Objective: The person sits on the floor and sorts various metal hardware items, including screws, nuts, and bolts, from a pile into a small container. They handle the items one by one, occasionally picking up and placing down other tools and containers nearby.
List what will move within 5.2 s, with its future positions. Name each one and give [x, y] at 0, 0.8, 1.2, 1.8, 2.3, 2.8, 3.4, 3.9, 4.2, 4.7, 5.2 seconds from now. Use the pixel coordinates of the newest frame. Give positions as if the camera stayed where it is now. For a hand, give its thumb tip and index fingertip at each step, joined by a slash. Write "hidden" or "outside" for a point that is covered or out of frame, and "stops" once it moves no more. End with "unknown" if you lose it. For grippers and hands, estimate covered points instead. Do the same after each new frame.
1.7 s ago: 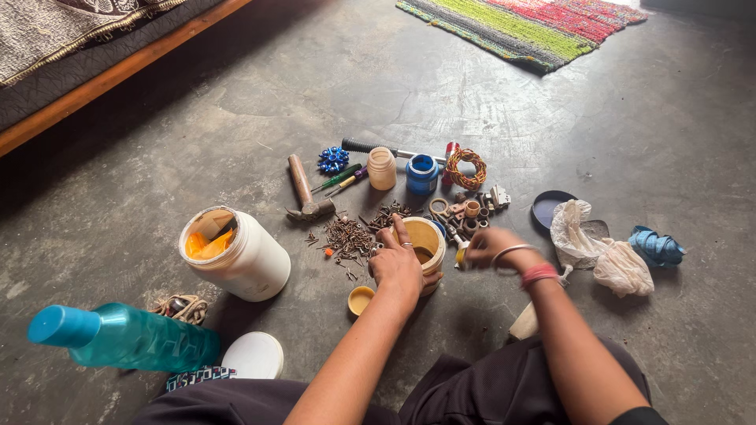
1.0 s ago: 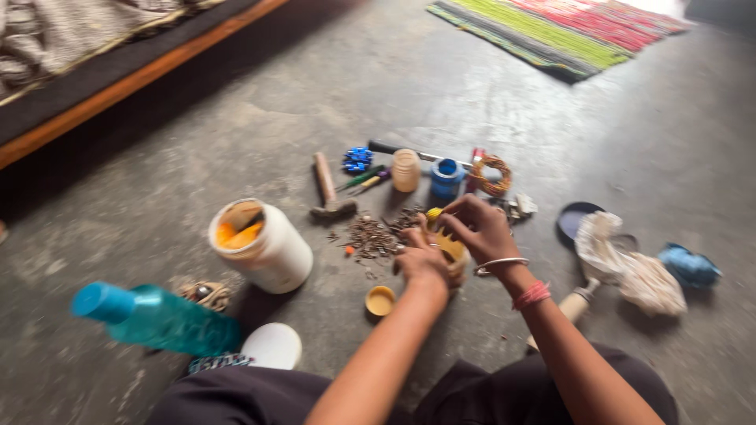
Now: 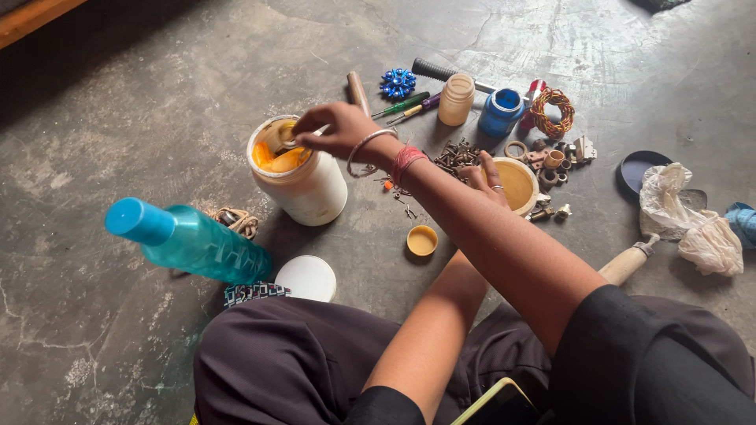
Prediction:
left hand: [511, 213]/[478, 159] [517, 227]/[477, 163] [514, 229]/[472, 152] [515, 227]/[472, 152] [515, 225]/[473, 148] [518, 226]/[475, 149] [517, 225]/[474, 150] [516, 225]/[473, 151] [515, 226]/[473, 151] [522, 222]/[479, 151] [517, 228]/[476, 153]
right hand: [298, 139]/[296, 129] [364, 147]/[361, 98] [571, 229]/[569, 221] [572, 211]/[581, 195] [524, 277]/[523, 281] [517, 246]/[526, 238] [559, 165]/[566, 142] [524, 182]/[522, 174] [523, 182]/[520, 175] [524, 181]/[522, 169] [611, 153]/[616, 145]

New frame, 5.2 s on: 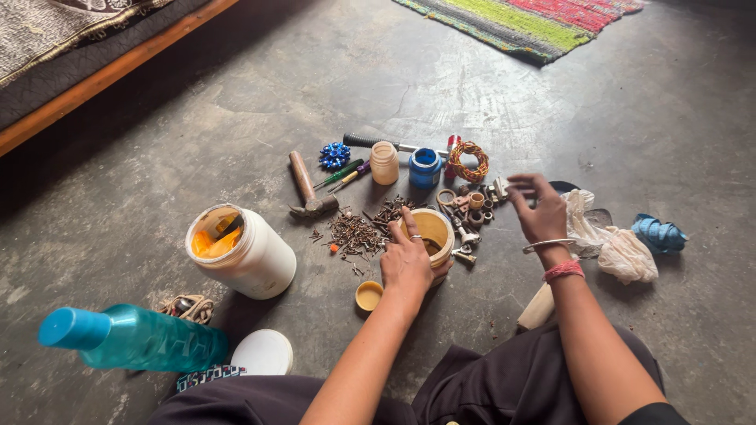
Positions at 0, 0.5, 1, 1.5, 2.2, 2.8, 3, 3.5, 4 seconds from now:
metal bolt: [464, 256] [464, 256] [463, 253] [459, 250] [449, 241] [433, 227] [436, 226] [439, 226] [446, 214]
right hand: [509, 189]/[512, 181] [465, 271]/[460, 243] [462, 263]/[462, 242] [462, 259]/[465, 245] [443, 218]/[448, 205] [429, 236]/[433, 218] [431, 234]/[437, 218] [433, 234]/[439, 204] [442, 224]/[448, 197]

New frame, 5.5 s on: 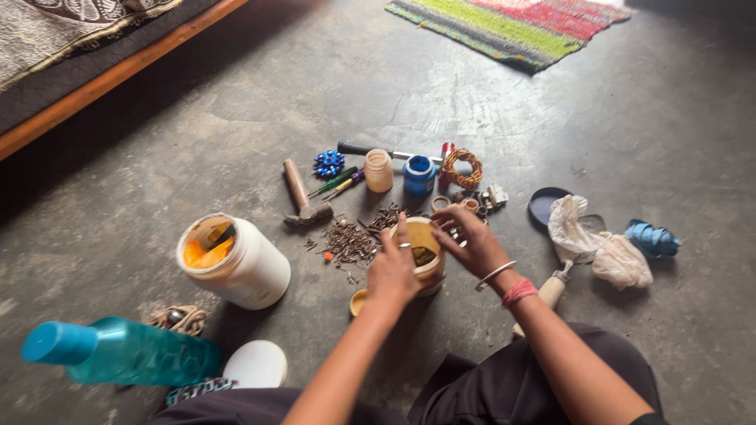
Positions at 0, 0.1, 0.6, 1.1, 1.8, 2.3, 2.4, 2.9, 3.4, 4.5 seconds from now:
wide tan plastic jar: [421, 253] [419, 252] [421, 255] [375, 256] stops
white electrical switch: [496, 195] [496, 195] [496, 195] [496, 195] [496, 195] [496, 195] [496, 195] [496, 195] [496, 195] [470, 207]
left hand: [437, 281]/[393, 221] [422, 284]/[419, 243] [304, 279]/[298, 260] [330, 299]/[321, 250] [343, 307]/[345, 253] [342, 316]/[347, 254] [343, 317]/[348, 255] [340, 323]/[347, 258] [350, 311]/[347, 250] [354, 308]/[353, 244]
right hand: [434, 234]/[437, 217] [438, 233]/[439, 212] [448, 225]/[450, 228] [429, 230]/[431, 225] [473, 227]/[485, 212] [473, 231]/[480, 212] [472, 235]/[479, 213] [469, 247]/[480, 232] [466, 203]/[483, 180] [430, 229]/[438, 212]

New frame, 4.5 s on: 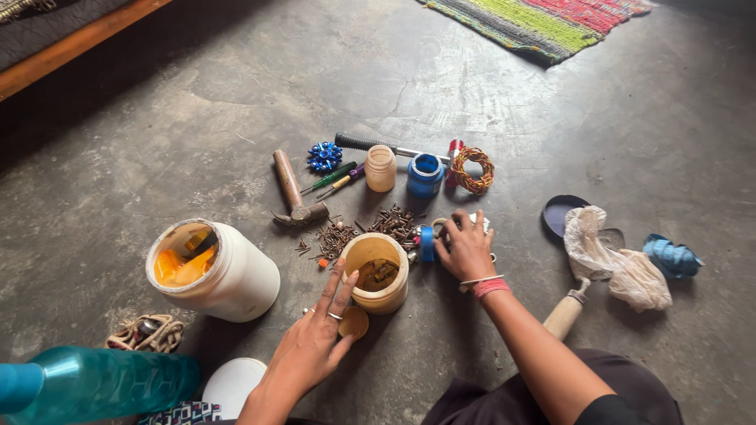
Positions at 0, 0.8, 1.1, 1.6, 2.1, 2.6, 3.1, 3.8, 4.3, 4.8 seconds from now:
small blue jar lid: [426, 243] [422, 261] stops
white electrical switch: [480, 222] [474, 233] [472, 237] [467, 238] [475, 259] [477, 256] [479, 247] [474, 252] stops
tan pipe fitting: [476, 219] [476, 219] [476, 219] [476, 219] [476, 219] [476, 219] [476, 219] [412, 258] [382, 280] [382, 281]
left hand: [353, 342]/[355, 270] [358, 339]/[355, 269] [358, 340]/[354, 270] [352, 345]/[352, 276] [345, 357]/[348, 293] [365, 324]/[351, 285] [372, 335]/[347, 275] stops
right hand: [435, 244]/[444, 224] [425, 232]/[437, 229] [426, 234]/[417, 213] [453, 234]/[458, 217] [476, 267]/[478, 250] [474, 270]/[478, 251] [482, 260]/[485, 243] [421, 276]/[423, 263] [391, 295]/[390, 286] [392, 293]/[390, 281]

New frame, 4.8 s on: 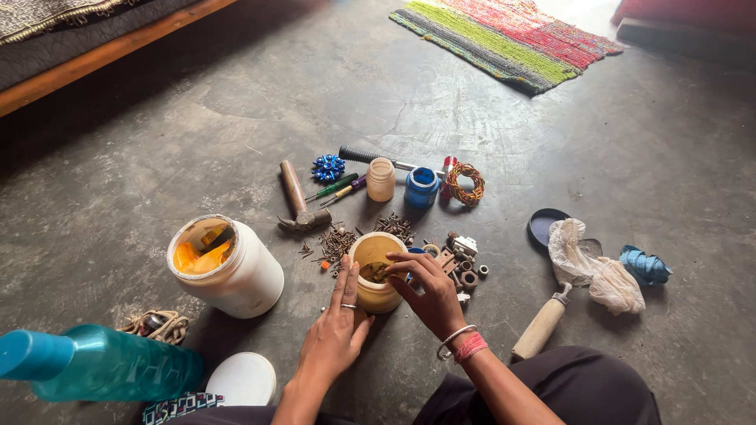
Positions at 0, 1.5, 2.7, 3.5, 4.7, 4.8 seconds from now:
white electrical switch: [465, 246] [465, 246] [479, 237] [367, 258] [375, 273] [375, 273]
left hand: [370, 323]/[350, 262] [372, 323]/[351, 262] [372, 321]/[352, 260] [368, 324]/[351, 265] [347, 235]/[358, 241] [346, 233]/[357, 248]
right hand: [391, 281]/[390, 270] [479, 249]/[489, 235] [469, 234]/[489, 227] [368, 275]/[380, 249] [460, 248]/[467, 213] [489, 245]/[494, 220]

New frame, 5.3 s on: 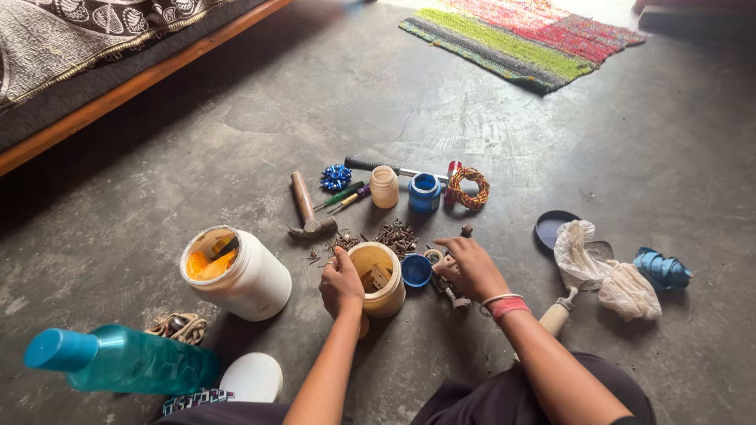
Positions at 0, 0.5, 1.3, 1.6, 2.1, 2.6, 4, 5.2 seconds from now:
small blue jar lid: [416, 270] [451, 227] [497, 236] stops
small dark knob: [467, 230] hidden hidden hidden hidden hidden [379, 248] hidden
right hand: [437, 271]/[438, 242] [445, 248]/[455, 211] [441, 245]/[452, 220] [449, 242]/[453, 231] [385, 250]/[396, 198] [378, 276]/[371, 230] [380, 275]/[370, 262] [432, 244]/[428, 235]

